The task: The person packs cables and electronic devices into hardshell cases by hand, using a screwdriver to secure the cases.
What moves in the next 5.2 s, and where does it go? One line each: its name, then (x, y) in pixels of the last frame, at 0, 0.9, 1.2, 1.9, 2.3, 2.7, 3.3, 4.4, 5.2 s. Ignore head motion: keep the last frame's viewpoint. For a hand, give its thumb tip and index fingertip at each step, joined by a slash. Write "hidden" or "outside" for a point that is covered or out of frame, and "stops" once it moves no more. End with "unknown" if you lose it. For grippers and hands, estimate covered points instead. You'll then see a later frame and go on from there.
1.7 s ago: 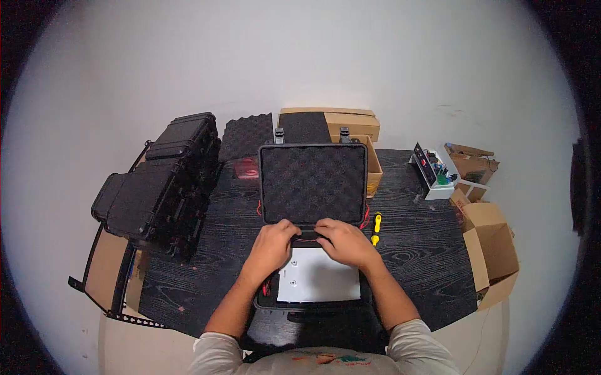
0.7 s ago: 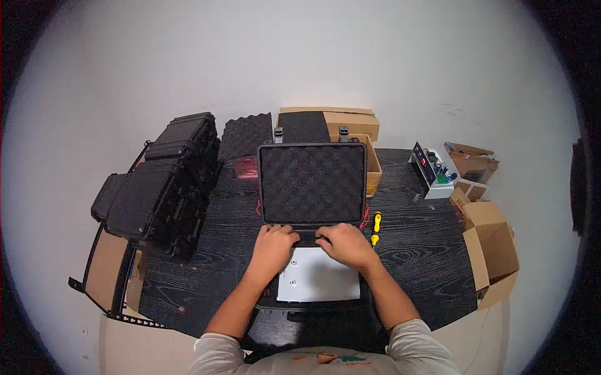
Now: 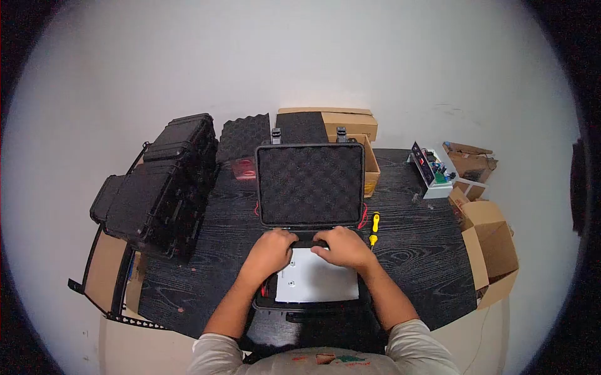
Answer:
black cable with red lead and metal connector: hidden hidden hidden hidden hidden hidden hidden (381, 163) (318, 225)
left hand: (288, 248)/(294, 239) (304, 256)/(303, 239) (307, 258)/(303, 239) (314, 256)/(304, 243) (310, 260)/(304, 241) (299, 271)/(302, 241) (304, 243)/(302, 229) (305, 237)/(304, 233) (294, 227)/(302, 214)
right hand: (315, 250)/(317, 239) (317, 248)/(320, 239) (317, 249)/(322, 240) (312, 252)/(325, 242) (312, 250)/(321, 241) (315, 255)/(319, 242) (356, 147)/(358, 144) (383, 161)/(389, 158) (335, 230)/(335, 222)

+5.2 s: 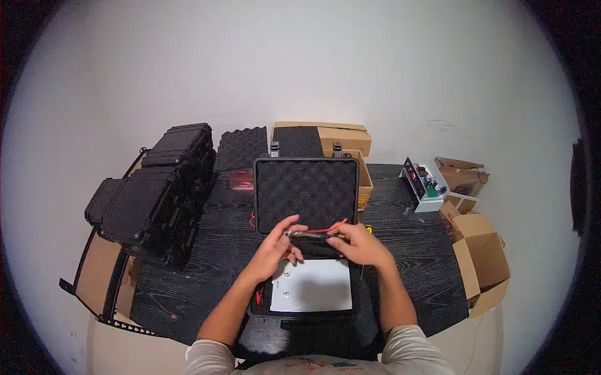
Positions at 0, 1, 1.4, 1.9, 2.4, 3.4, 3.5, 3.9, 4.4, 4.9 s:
black cable with red lead and metal connector: (314, 235) (307, 249) (307, 247) (304, 247) (307, 251) (312, 251) stops
black cable with red and blue leads: hidden hidden hidden hidden hidden hidden hidden hidden (406, 156) (367, 196)
left hand: (291, 237)/(298, 225) (289, 251)/(294, 242) (289, 252)/(292, 241) (290, 250)/(288, 243) (285, 251)/(289, 247) (288, 258)/(288, 254) (288, 258)/(288, 253) (288, 259)/(290, 252) (289, 259)/(290, 251) (296, 245)/(292, 218)
right hand: (329, 241)/(330, 234) (321, 250)/(320, 242) (327, 249)/(327, 242) (319, 251)/(319, 240) (327, 249)/(329, 247) (336, 177)/(334, 170) (337, 176)/(334, 169) (362, 182)/(363, 176) (411, 180)/(404, 180) (411, 219)/(393, 214)

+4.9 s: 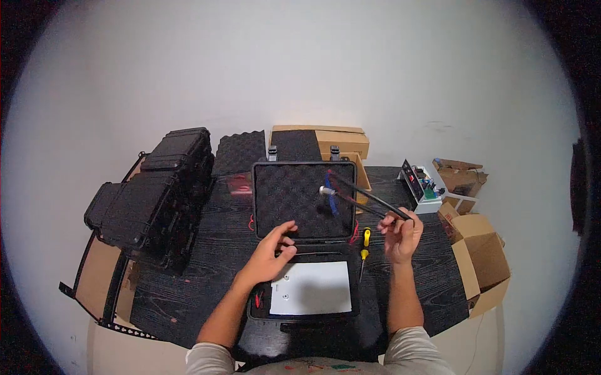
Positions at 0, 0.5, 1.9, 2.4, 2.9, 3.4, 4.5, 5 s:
black cable with red and blue leads: (364, 199) (315, 248) (302, 255) (304, 249) (305, 250) stops
left hand: (295, 249)/(291, 222) (284, 237)/(294, 238) (286, 258)/(289, 248) (282, 254)/(285, 245) (282, 255)/(284, 247) (280, 265)/(280, 244) (291, 279)/(281, 248) (234, 276)/(243, 253)
right hand: (409, 221)/(390, 217) (347, 245)/(335, 243) (315, 259)/(316, 250) (327, 251)/(327, 244) (334, 255)/(331, 248) (335, 254)/(333, 249) (348, 203)/(362, 178) (362, 213)/(379, 184)

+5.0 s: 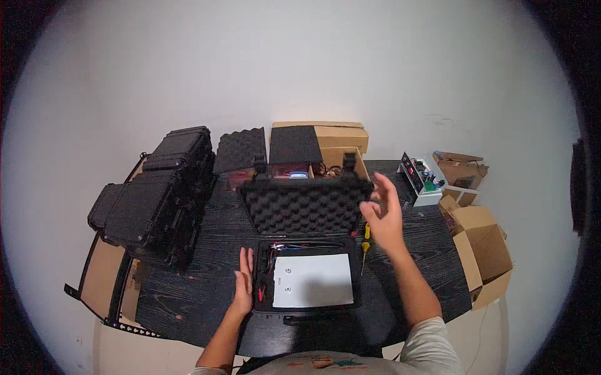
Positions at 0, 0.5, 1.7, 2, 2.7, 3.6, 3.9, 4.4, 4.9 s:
black hardshell case with foam lining and small sticker: (306, 238) (307, 272) (308, 275) (307, 276) (287, 279) (262, 270) stops
left hand: (236, 270)/(245, 247) (232, 301)/(252, 268) (278, 328)/(256, 282) (280, 328)/(258, 283) (263, 331)/(233, 287) (232, 309)/(215, 284) (218, 308)/(218, 293) (204, 300)/(219, 287) (219, 230)/(222, 226)
right hand: (361, 205)/(377, 175) (358, 317)/(354, 298) (339, 319)/(355, 292) (338, 317)/(355, 292) (326, 323)/(337, 294) (305, 312)/(321, 270) (303, 313)/(311, 280) (308, 316)/(313, 289) (292, 315)/(316, 287)

